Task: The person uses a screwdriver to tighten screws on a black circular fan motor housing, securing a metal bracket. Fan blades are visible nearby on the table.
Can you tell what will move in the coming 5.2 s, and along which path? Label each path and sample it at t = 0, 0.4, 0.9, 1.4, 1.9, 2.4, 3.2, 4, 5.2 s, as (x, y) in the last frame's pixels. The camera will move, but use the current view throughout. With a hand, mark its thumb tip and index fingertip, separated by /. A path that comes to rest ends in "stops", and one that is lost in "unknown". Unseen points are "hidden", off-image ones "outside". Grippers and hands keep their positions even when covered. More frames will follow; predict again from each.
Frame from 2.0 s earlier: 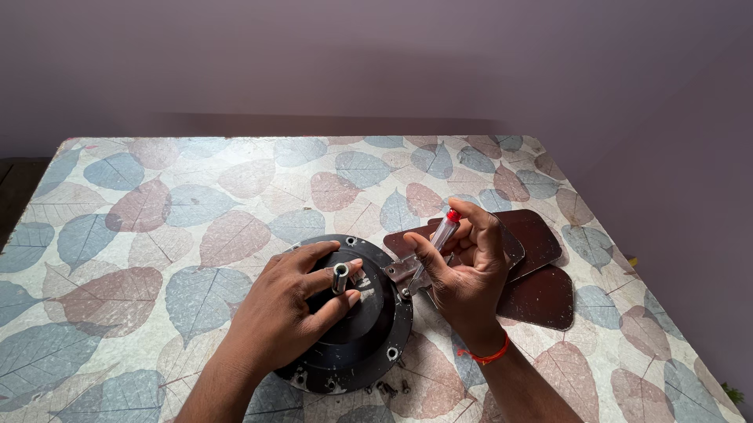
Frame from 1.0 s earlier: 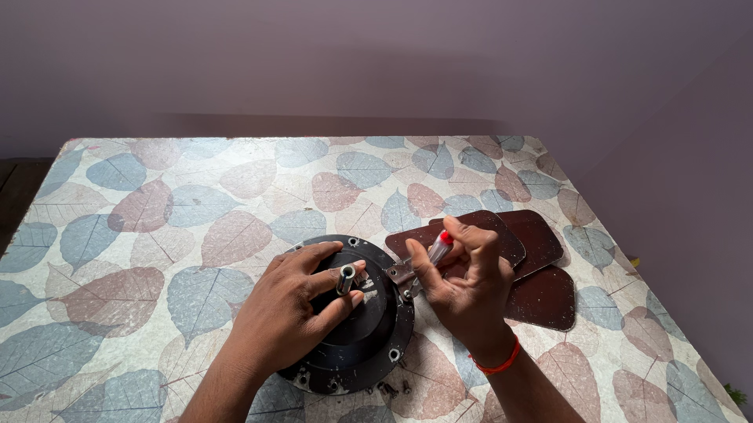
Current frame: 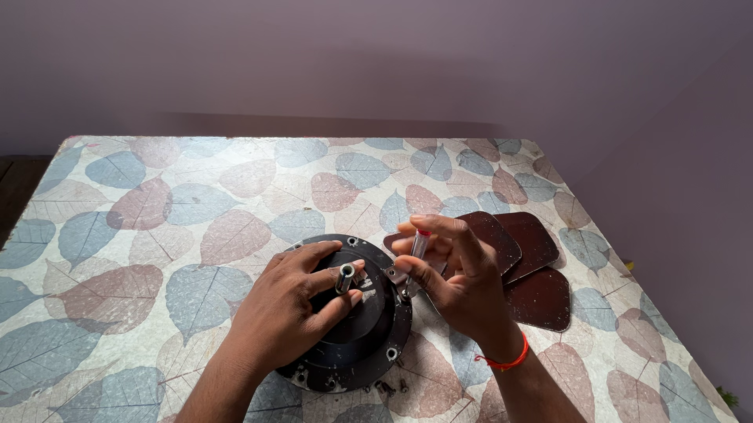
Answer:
clear screwdriver with red cap: (418, 250) (422, 244) (424, 243) (423, 240) (425, 240) (427, 242) (432, 240) (436, 268) (425, 356)
right hand: (405, 264)/(416, 227) (426, 252)/(424, 214) (408, 244)/(418, 205) (419, 251)/(423, 207) (411, 252)/(422, 206) (415, 257)/(421, 207) (429, 254)/(431, 209) (401, 282)/(409, 278) (413, 384)/(427, 356)

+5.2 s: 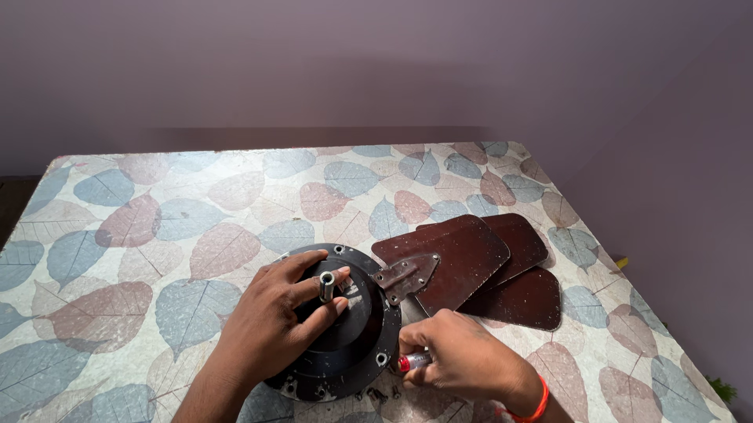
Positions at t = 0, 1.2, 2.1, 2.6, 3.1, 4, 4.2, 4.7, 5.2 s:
clear screwdriver with red cap: (416, 361) (420, 279) (416, 295) (400, 299) (368, 303) (362, 304) (359, 307) (385, 296) (380, 307)
brown fan blade with metal bracket: (445, 261) (483, 275) stops
left hand: (343, 304)/(348, 275) (345, 304)/(344, 271) (277, 265)/(279, 245) (317, 295)/(283, 244) (248, 261)/(265, 239) (198, 264)/(261, 243) (199, 264)/(260, 243) (214, 259)/(262, 240) (208, 268)/(267, 241)
right hand: (405, 389)/(419, 361) (398, 289)/(403, 246) (383, 295)/(389, 272) (354, 323)/(372, 269) (333, 361)/(343, 264) (313, 366)/(340, 265) (310, 367)/(339, 264) (350, 350)/(349, 257) (352, 378)/(355, 255)

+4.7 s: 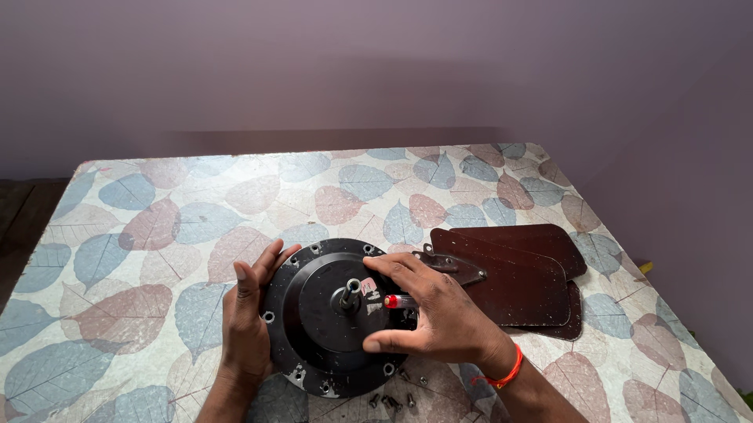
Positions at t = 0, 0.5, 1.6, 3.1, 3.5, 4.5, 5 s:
clear screwdriver with red cap: (401, 302) (396, 313) (386, 326) (392, 327) (392, 327) (445, 285) (435, 286)
left hand: (235, 266)/(279, 247) (230, 274)/(285, 248) (216, 280)/(279, 247) (235, 274)/(283, 247) (236, 273)/(283, 247) (280, 274)/(287, 247) (282, 273)/(291, 249)
right hand: (366, 356)/(365, 263) (369, 384)/(370, 261) (337, 367)/(378, 266) (347, 372)/(375, 262) (344, 369)/(374, 262) (417, 266)/(414, 254) (406, 290)/(406, 279)

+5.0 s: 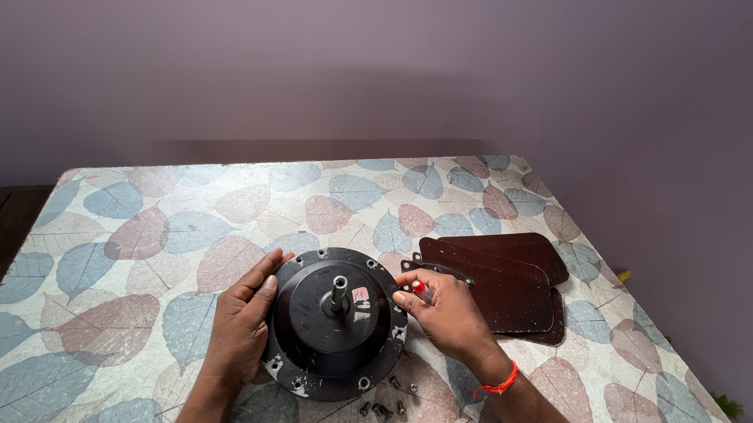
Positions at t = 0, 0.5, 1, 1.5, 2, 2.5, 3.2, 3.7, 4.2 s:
clear screwdriver with red cap: (424, 293) (417, 296) (415, 305) (405, 302) (415, 309) (398, 320) (432, 290) (429, 296) (433, 291)
black round fan motor housing: (334, 323) (332, 328) (331, 327) (331, 328) (331, 329) (334, 328) (329, 308) (329, 311) (336, 313)
brown fan blade with metal bracket: (489, 289) (489, 289) (489, 289) (489, 289) (489, 289) (489, 289) (500, 292) (504, 282) (491, 266)
right hand: (394, 296)/(394, 285) (394, 302)/(393, 280) (386, 294)/(389, 275) (377, 313)/(380, 262) (375, 304)/(389, 281) (362, 373)/(383, 286) (409, 307)/(426, 248) (429, 308)/(422, 258) (441, 289)/(423, 261)

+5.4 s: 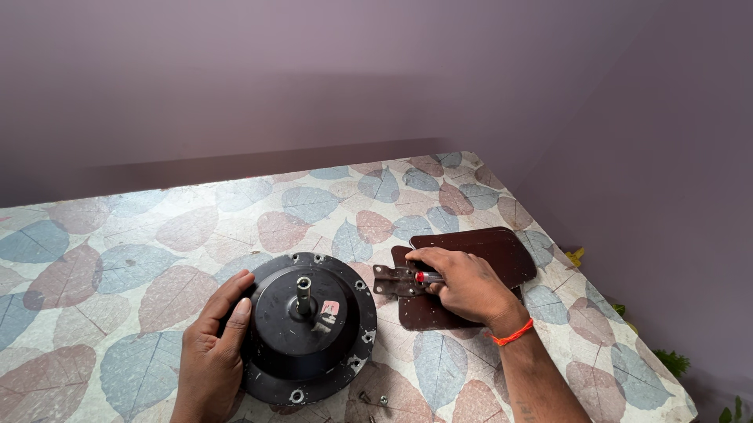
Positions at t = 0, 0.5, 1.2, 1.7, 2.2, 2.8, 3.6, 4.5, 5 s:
clear screwdriver with red cap: (431, 277) (387, 278) (383, 288) (386, 312) (392, 303) (407, 264) (384, 284) (374, 302) (389, 289)
brown fan blade with metal bracket: (461, 270) (463, 274) (444, 273) (444, 274) (444, 274) (447, 273) (445, 270) (435, 280) (430, 280)
left hand: (242, 302)/(254, 280) (243, 301)/(254, 279) (233, 301)/(244, 276) (233, 300)/(240, 277) (222, 299)/(238, 278) (228, 298)/(241, 280) (224, 298)/(226, 279) (237, 306)/(235, 286) (232, 308)/(230, 288)
right hand: (433, 287)/(403, 254) (396, 285)/(383, 253) (375, 297)/(363, 248) (363, 319)/(369, 291) (367, 310)/(374, 289) (395, 275)/(399, 250) (398, 293)/(375, 263) (388, 303)/(357, 285) (379, 313)/(369, 268)

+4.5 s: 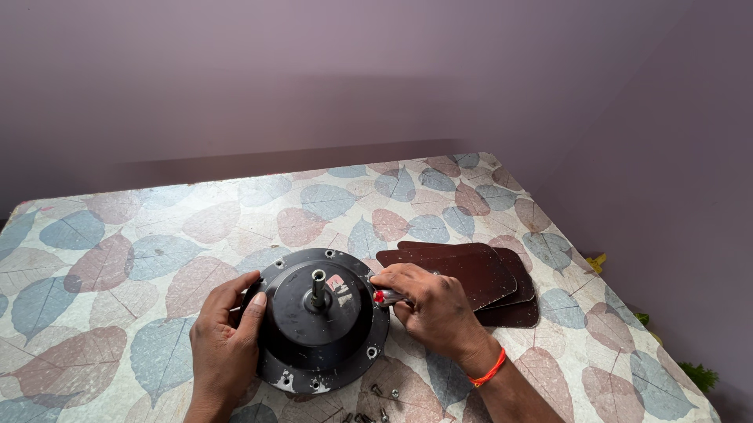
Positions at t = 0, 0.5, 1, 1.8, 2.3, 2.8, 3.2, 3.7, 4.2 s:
clear screwdriver with red cap: (391, 297) (405, 286) (390, 291) (387, 306) (381, 305) (384, 297) (387, 297) (398, 370) (421, 289)
black round fan motor housing: (315, 320) (314, 321) (312, 318) (308, 308) (304, 298) (313, 304) (314, 309) (316, 319) (312, 313)
brown fan blade with metal bracket: (452, 278) (447, 278) (442, 270) (443, 272) (439, 266) stops
left hand: (259, 297)/(257, 277) (254, 298)/(253, 279) (346, 288)/(274, 240) (339, 287)/(318, 254) (347, 280)/(358, 255) (353, 304)/(347, 278) (356, 301)/(357, 271) (357, 302)/(358, 274) (353, 311)/(349, 251)
right hand: (404, 299)/(375, 280) (396, 308)/(386, 264) (379, 300)/(367, 275) (385, 308)/(368, 276) (380, 315)/(371, 281) (377, 303)/(368, 275) (381, 305)/(371, 277) (405, 385)/(390, 373) (397, 292)/(395, 290)

